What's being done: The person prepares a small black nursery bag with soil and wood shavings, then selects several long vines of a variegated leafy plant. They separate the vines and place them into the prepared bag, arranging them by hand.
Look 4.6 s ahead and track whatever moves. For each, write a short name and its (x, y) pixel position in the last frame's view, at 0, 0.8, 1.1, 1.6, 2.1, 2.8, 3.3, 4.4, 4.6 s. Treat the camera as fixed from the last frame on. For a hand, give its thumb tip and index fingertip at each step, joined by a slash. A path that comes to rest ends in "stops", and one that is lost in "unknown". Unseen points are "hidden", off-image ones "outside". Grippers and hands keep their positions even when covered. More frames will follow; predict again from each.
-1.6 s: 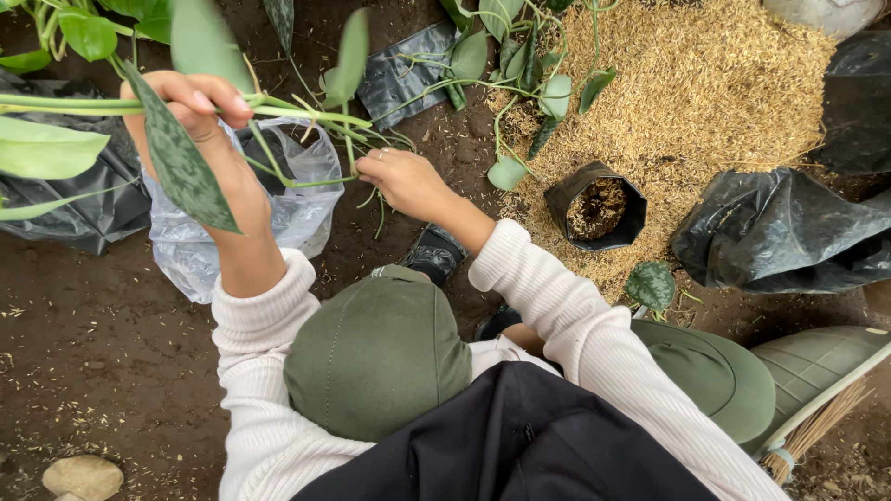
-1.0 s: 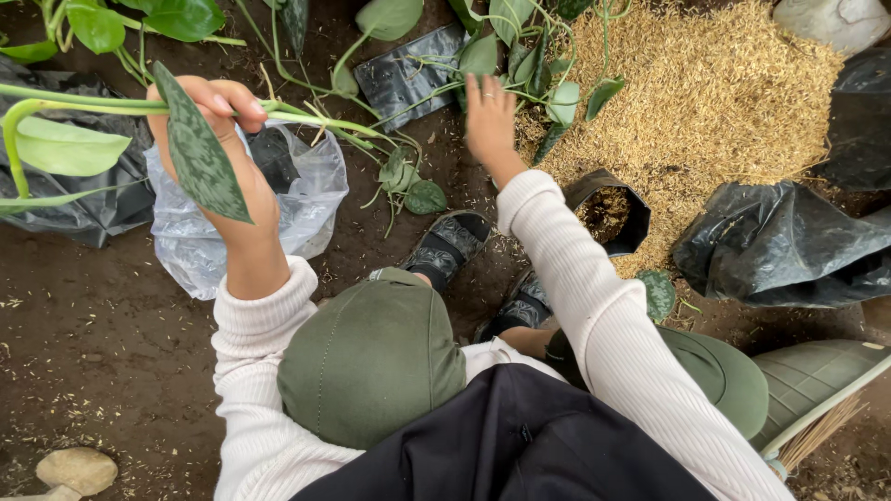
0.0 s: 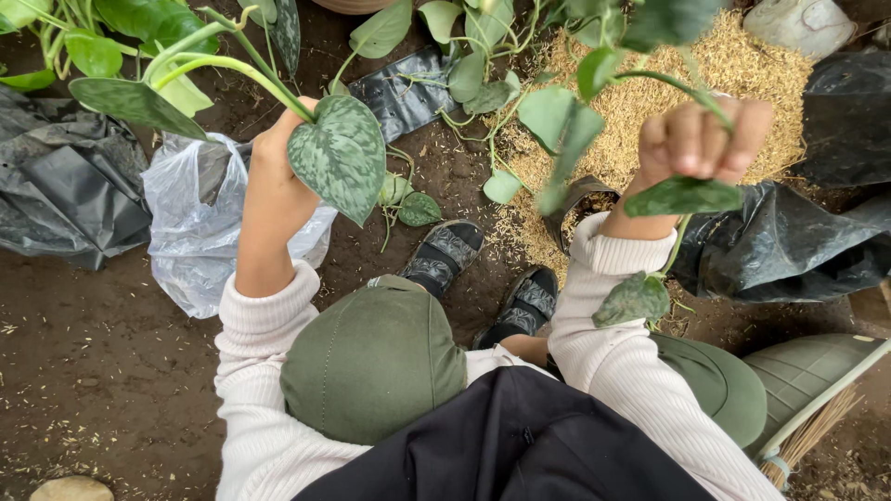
bunch of variegated vine cuttings: (278, 104) (257, 101) (254, 85) (235, 89) (239, 99) (223, 95) (267, 87) (322, 132) (346, 122)
long vine with dark green leaves: (647, 118) (606, 70) (572, 65) (574, 39) stops
cutting with a broad mottled leaf: hidden hidden hidden (507, 104) (507, 104) (498, 90) (436, 54) (361, 44) (399, 46)
left hand: (342, 147)/(333, 116) (297, 131)/(300, 100) (296, 124)/(297, 94) (283, 118)/(280, 91) (285, 127)/(278, 96) (279, 121)/(273, 95) (324, 106)/(328, 97) (393, 136)/(362, 112) (411, 134)/(369, 78)
right hand: (734, 160)/(732, 141) outside (550, 67)/(553, 58) (587, 109)/(569, 95) (456, 150)/(450, 144) (467, 116)/(461, 112) (476, 88)/(487, 80) (399, 134)/(384, 102) (413, 130)/(402, 93)

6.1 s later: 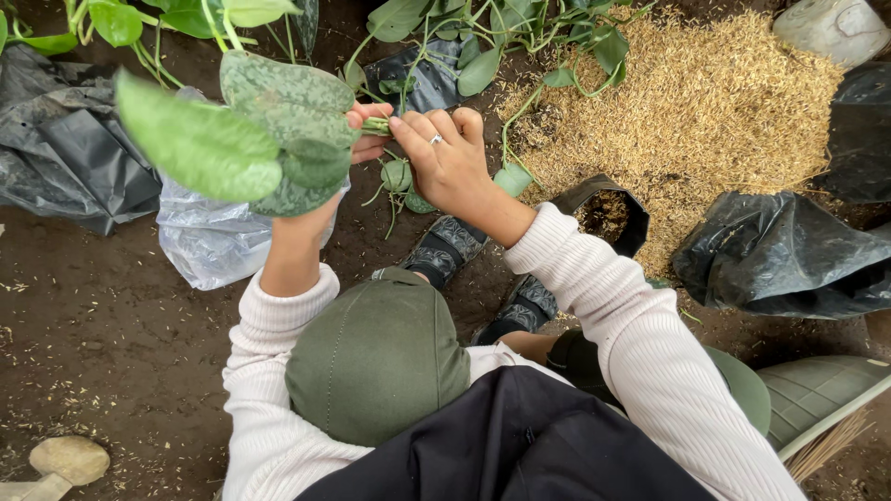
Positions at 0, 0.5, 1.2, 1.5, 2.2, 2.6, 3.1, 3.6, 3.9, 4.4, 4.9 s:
bunch of variegated vine cuttings: (278, 125) (320, 143) (317, 128) (313, 127) (243, 113) (221, 107) (229, 103) (246, 98) (309, 110) (347, 142) (346, 125)
thin cutting with a pale heart-shaped leaf: (511, 164) (511, 164) (511, 164) (511, 164) (511, 164) (511, 164) (511, 164) (536, 25) outside (402, 128) (358, 43)
left hand: (350, 120)/(367, 114) (338, 137)/(380, 119) (370, 135)/(375, 112) (368, 125)/(366, 106) (289, 107)/(297, 93) (292, 102)/(288, 89) (294, 95)/(288, 82) (303, 105)/(308, 94) (319, 106)/(364, 101) (323, 122)/(377, 98) (386, 129)/(386, 110)
right hand: (409, 143)/(396, 116) (408, 145)/(414, 109) (398, 135)/(395, 111) (429, 103)/(406, 78) (546, 60)/(541, 50) (546, 85)/(533, 62) (553, 88)/(547, 80) (548, 57)/(543, 56) (487, 65)/(480, 58) (423, 118)/(416, 99) (412, 158)/(408, 122)

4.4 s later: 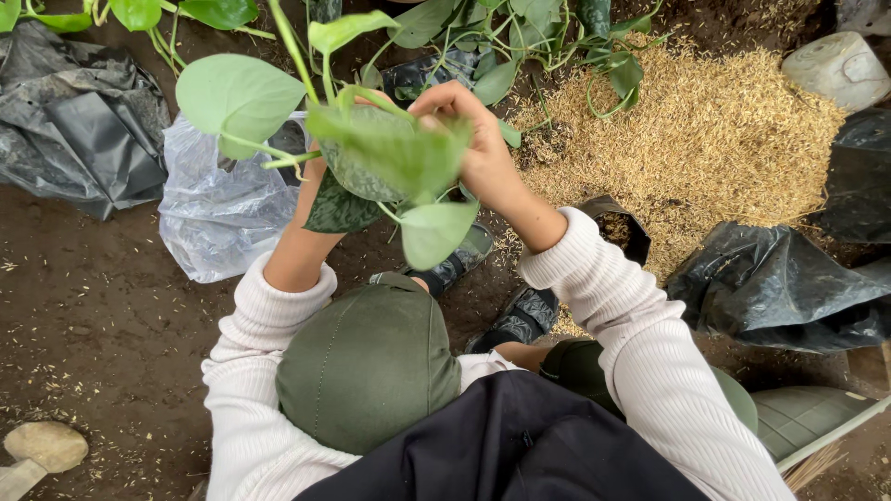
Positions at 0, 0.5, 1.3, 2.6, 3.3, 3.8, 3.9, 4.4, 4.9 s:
bunch of variegated vine cuttings: (348, 146) (348, 130) outside (690, 163) (656, 224) (605, 220) (608, 223) (607, 178) (610, 114)
thin cutting with a pale heart-shaped leaf: (404, 139) (367, 54) hidden hidden hidden hidden hidden hidden hidden
left hand: (326, 126)/(381, 105) (388, 136)/(389, 117) (522, 66)/(521, 59) (676, 230)/(685, 219) (638, 281)/(692, 257) (596, 260)/(637, 249) (584, 250)/(636, 247) (606, 225)/(641, 196) (608, 165)/(614, 168)
right hand: (424, 128)/(419, 109) (411, 166)/(410, 130) (487, 109)/(503, 66) (669, 210)/(706, 186) (607, 223)/(614, 194) (601, 229)/(605, 197) (598, 228)/(601, 196) (595, 223)/(600, 191) (605, 197)/(599, 173)

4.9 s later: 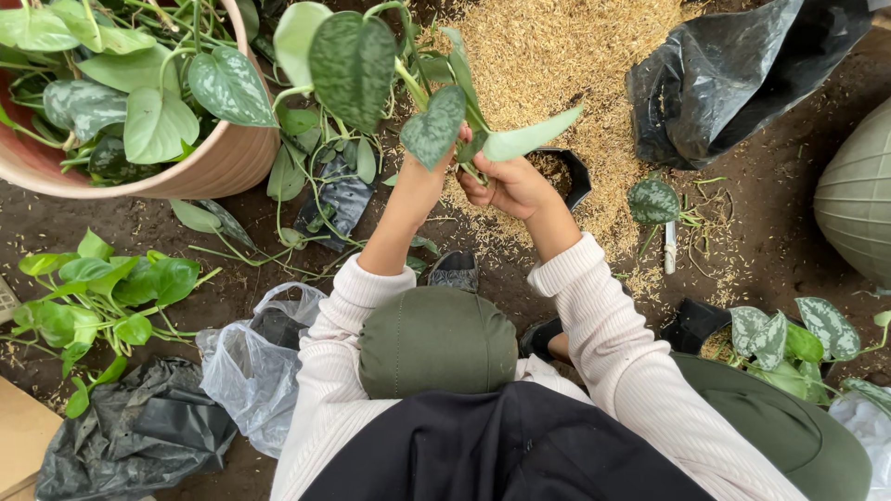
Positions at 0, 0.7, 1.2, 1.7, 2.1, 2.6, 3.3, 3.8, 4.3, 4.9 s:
bunch of variegated vine cuttings: (425, 111) (202, 192) (127, 284) (118, 286) (128, 289) (138, 264) (148, 300) (128, 389) (140, 459) (159, 408)
long vine with dark green leaves: (428, 69) (428, 69) (428, 69) (428, 69) (428, 69) (384, 81) (490, 34) (464, 55) stops
left hand: (459, 140)/(467, 136) (279, 192)/(291, 181) (164, 267)/(159, 258) (158, 269)/(169, 252) (160, 280)/(171, 262) (185, 249)/(177, 234) (177, 284)/(163, 273) (149, 370)/(128, 362) (157, 432)/(136, 433) (185, 389)/(179, 371)
right hand: (482, 159)/(466, 148) (458, 139)/(445, 138) (437, 122)/(415, 103) unknown

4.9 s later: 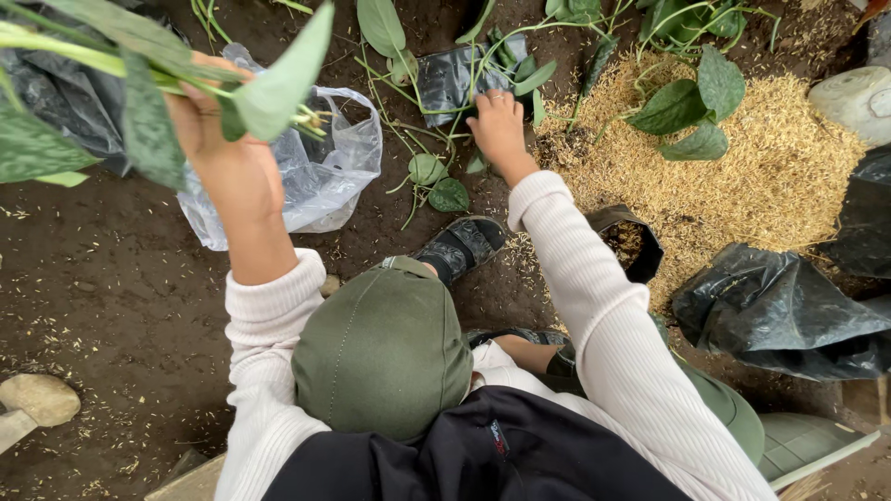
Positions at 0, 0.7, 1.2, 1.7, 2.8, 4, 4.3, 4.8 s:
bunch of variegated vine cuttings: (146, 77) (333, 90) (420, 112) (394, 116) (95, 39) (73, 98) (4, 218) (14, 93)
curved vine cutting with gray-green leaves: (395, 56) (502, 91) (530, 86) (552, 77) hidden hidden hidden hidden
cutting with glossy green leaves: hidden hidden hidden hidden hidden (506, 76) (255, 39) (317, 30)
left hand: (193, 89)/(203, 64) (404, 106)/(410, 119) (482, 139)/(486, 135) (441, 85)/(459, 49) (190, 14)/(201, 26) (132, 64)/(109, 40) (40, 164)/(41, 160) (108, 61)/(120, 65)
right hand: (470, 113)/(476, 95) (538, 122)/(532, 101) (508, 144)/(511, 128) (549, 136)/(557, 127) outside (527, 145)/(519, 136) (334, 93)/(359, 86) unknown

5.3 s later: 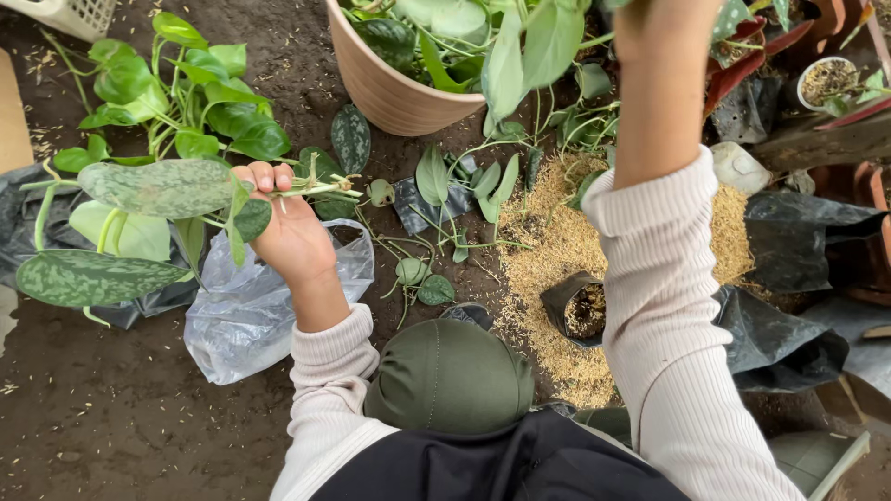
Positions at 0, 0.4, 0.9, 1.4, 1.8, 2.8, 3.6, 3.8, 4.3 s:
bunch of variegated vine cuttings: (160, 206) (190, 208) (276, 200) (295, 222) (309, 216) (296, 206) (305, 193) (321, 181) (341, 180)
tangled vine with pale green leaves: (543, 49) (666, 90) (513, 192) (494, 216) (489, 217) (486, 206) (501, 226) (568, 220) (498, 221)
left hand: (255, 186)/(253, 191) (282, 193)/(278, 197) (347, 197)/(341, 200) (353, 212)/(345, 217) (372, 211)/(364, 219) (369, 209)/(357, 211) (378, 205)/(367, 206) (393, 201)/(384, 206) (396, 206)/(403, 210)
right hand: outside outside (624, 163)/(611, 148) (486, 239)/(484, 211) (534, 216)/(522, 199) (518, 217)/(509, 213) (565, 275)/(544, 238) (634, 242)/(622, 224) (563, 263)/(554, 269)

